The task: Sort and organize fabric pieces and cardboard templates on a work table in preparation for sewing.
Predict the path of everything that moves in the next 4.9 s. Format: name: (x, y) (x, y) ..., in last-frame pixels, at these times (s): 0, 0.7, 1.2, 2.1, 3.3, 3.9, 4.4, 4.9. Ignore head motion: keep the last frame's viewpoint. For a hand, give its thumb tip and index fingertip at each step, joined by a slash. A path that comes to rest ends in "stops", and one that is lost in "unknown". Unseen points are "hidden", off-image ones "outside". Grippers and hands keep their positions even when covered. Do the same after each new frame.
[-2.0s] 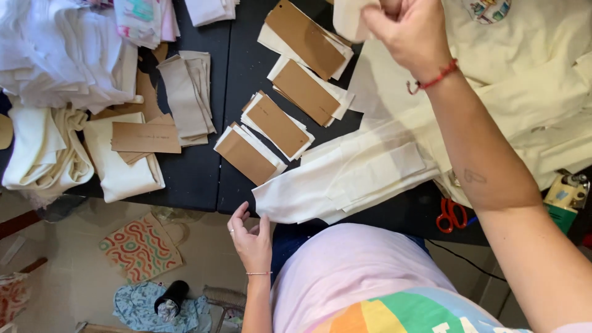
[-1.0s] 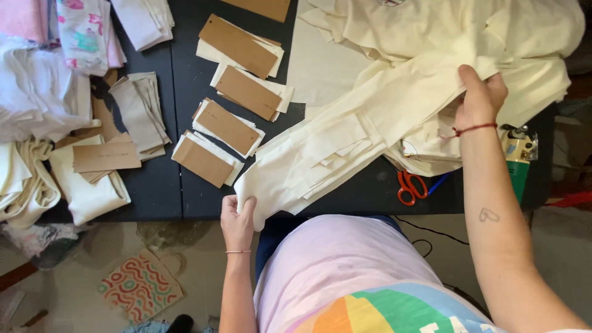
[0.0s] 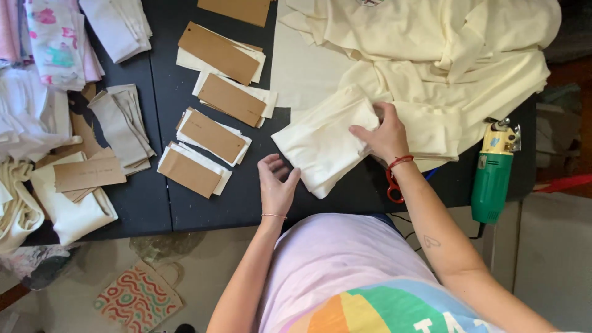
long cream garment panel bundle: (328, 141) (444, 134) (443, 144) stops
long brown cardboard template: (234, 9) (234, 9) (215, 6) outside (76, 162) stops
thick folded cream fabric bundle: (14, 199) (14, 199) (14, 199) (14, 199) (14, 199) outside outside outside
left hand: (300, 173)/(280, 159) (385, 156)/(376, 130) (265, 196)/(264, 181) (150, 240)/(154, 223) (52, 238)/(23, 219) outside outside (38, 224)/(46, 209)
right hand: (350, 132)/(373, 113) (477, 146)/(499, 134) (251, 26)/(255, 9) (226, 7)/outside (55, 198)/(48, 187) (31, 236)/(35, 237) (60, 217)/(64, 222) (272, 131)/(271, 125)

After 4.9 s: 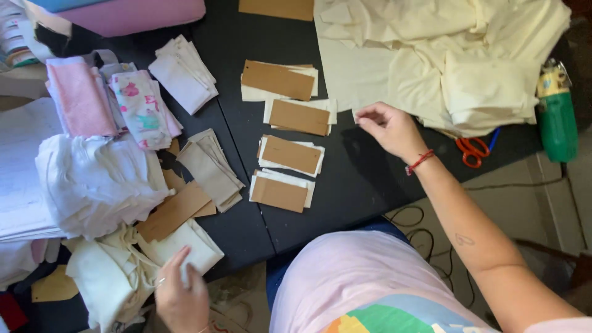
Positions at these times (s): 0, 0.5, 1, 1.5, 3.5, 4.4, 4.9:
cream panel with Winnie the Pooh print: (435, 19) outside outside (440, 3) (430, 126) (389, 118) (388, 121)
left hand: (185, 265)/(188, 249) (396, 129)/(404, 123) (389, 55)/(388, 61) (362, 72)/(372, 86) (373, 249)/(366, 256) (321, 235)/(319, 220) (315, 234)/(318, 227)
right hand: (357, 121)/(354, 117) (391, 14)/(393, 12) (438, 72)/(439, 67) (447, 50)/(449, 49) (537, 35)/(528, 36) (412, 59)/(416, 55) (419, 56)/(419, 50)

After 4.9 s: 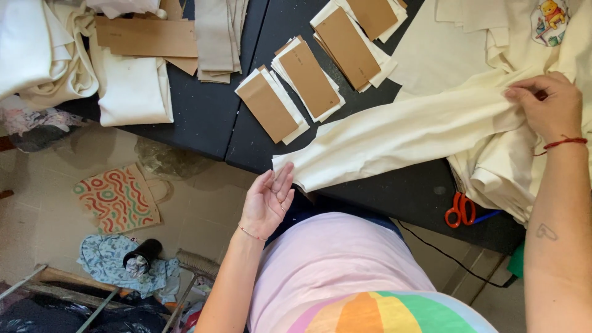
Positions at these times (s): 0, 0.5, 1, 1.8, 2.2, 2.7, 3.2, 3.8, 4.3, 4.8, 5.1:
thick folded cream fabric bundle: (32, 51) (32, 51) (28, 27) (2, 9) outside outside outside (40, 47) stops
cream panel with Winnie the Pooh print: (430, 125) (345, 149) stops
folded stack of cream fabric pieces: hidden hidden (21, 76) (9, 74) (14, 57) outside outside (2, 76) (100, 66) (88, 73) (89, 75)
left hand: (272, 172)/(280, 168) (210, 168)/(203, 156) outside outside outside outside outside outside/(15, 62) (60, 86)/(39, 61) (11, 79)/(17, 68) outside/(1, 64)
right hand: (508, 91)/(513, 85) (344, 171)/(347, 168) (88, 146)/(83, 144) outside/(25, 64) (13, 72)/(30, 58) (3, 88)/outside (2, 51)/outside outside (126, 82)/(135, 85) (112, 58)/(114, 65) (106, 81)/(132, 72)

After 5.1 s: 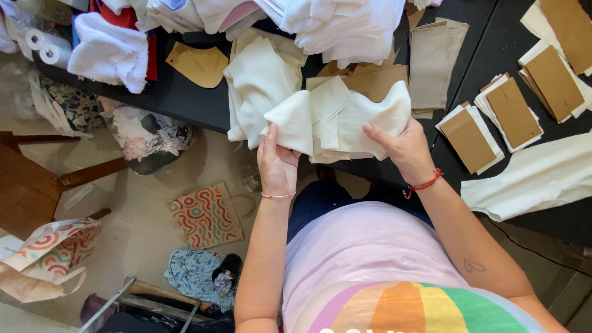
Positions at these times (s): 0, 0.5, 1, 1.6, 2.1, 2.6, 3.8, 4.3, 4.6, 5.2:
cream panel with Winnie the Pooh print: (546, 174) (546, 174) (546, 174) (546, 174) (546, 174) (546, 174) (546, 174) outside outside outside
folded stack of cream fabric pieces: (338, 120) (485, 154) outside outside outside outside outside outside outside outside
left hand: (271, 124)/(279, 116) (363, 160)/(378, 142) (549, 215)/(526, 220) (516, 232)/(512, 215) outside (551, 177)/(547, 169) (533, 177)/(517, 161) (549, 173)/(528, 160) (537, 177)/(521, 162) (537, 176)/(520, 160)
right hand: (367, 127)/(378, 117) (497, 160)/(503, 127) outside outside outside outside outside outside outside outside

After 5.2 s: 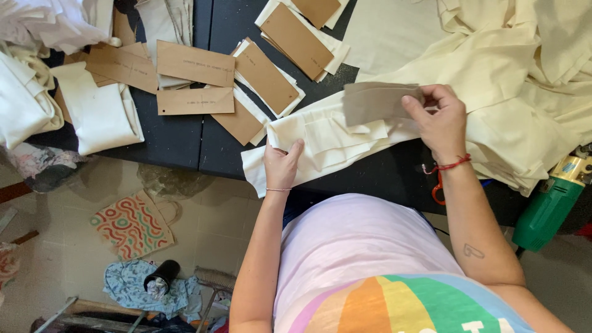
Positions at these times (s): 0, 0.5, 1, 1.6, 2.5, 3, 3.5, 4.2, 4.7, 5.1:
folded stack of cream fabric pieces: (324, 137) (278, 161) (278, 161) (327, 143) (326, 148) (322, 148) (315, 139) (334, 140) (396, 160) (350, 146)
small stack of gray fabric rectangles: (381, 103) (337, 164) (179, 80) (162, 55) stops
small cream fabric rectangle: hidden hidden hidden (342, 131) (352, 135) (363, 120) (333, 127) hidden hidden hidden
left hand: (302, 141)/(286, 127) (344, 177)/(323, 138) (157, 65)/(155, 50) (316, 144)/(303, 127) (323, 143)/(319, 117) (317, 144)/(314, 138) (310, 171)/(306, 164) (317, 141)/(326, 109) (371, 163)/(360, 148) (351, 145)/(341, 131)
right hand: (406, 97)/(415, 94) (348, 165)/(342, 151) (361, 143)/(360, 121) (360, 133)/(372, 122) (383, 121)/(378, 112) (383, 113)/(387, 99) (361, 118)/(366, 100) (337, 142)/(342, 135) (409, 138)/(425, 110) (412, 120)/(420, 112)

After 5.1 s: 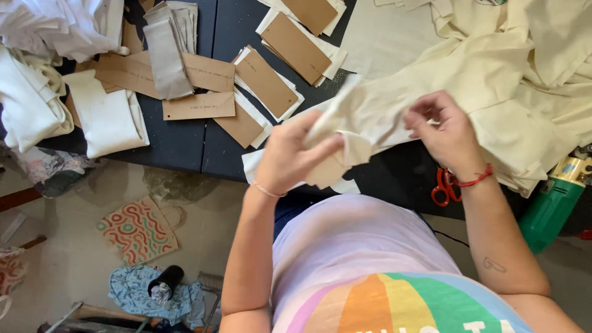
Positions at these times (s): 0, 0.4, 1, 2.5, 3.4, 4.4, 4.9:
folded stack of cream fabric pieces: (338, 134) (270, 144) (276, 151) (240, 141) (348, 138) (346, 128) (346, 128)
narrow cream fabric strip: (344, 185) (344, 185) (352, 148) (354, 158) hidden hidden hidden
left hand: (345, 139)/(335, 126) (248, 154)/(248, 135) (266, 167)/(258, 160) (222, 138)/(217, 131) (330, 148)/(318, 131) (316, 149)/(315, 127) (317, 168)/(310, 159)
right hand: (406, 115)/(414, 108) (350, 186)/(357, 181) (372, 143)/(349, 142) (358, 142)/(336, 149) (377, 127)/(385, 113) (481, 77)/(496, 59) (351, 128)/(351, 106)

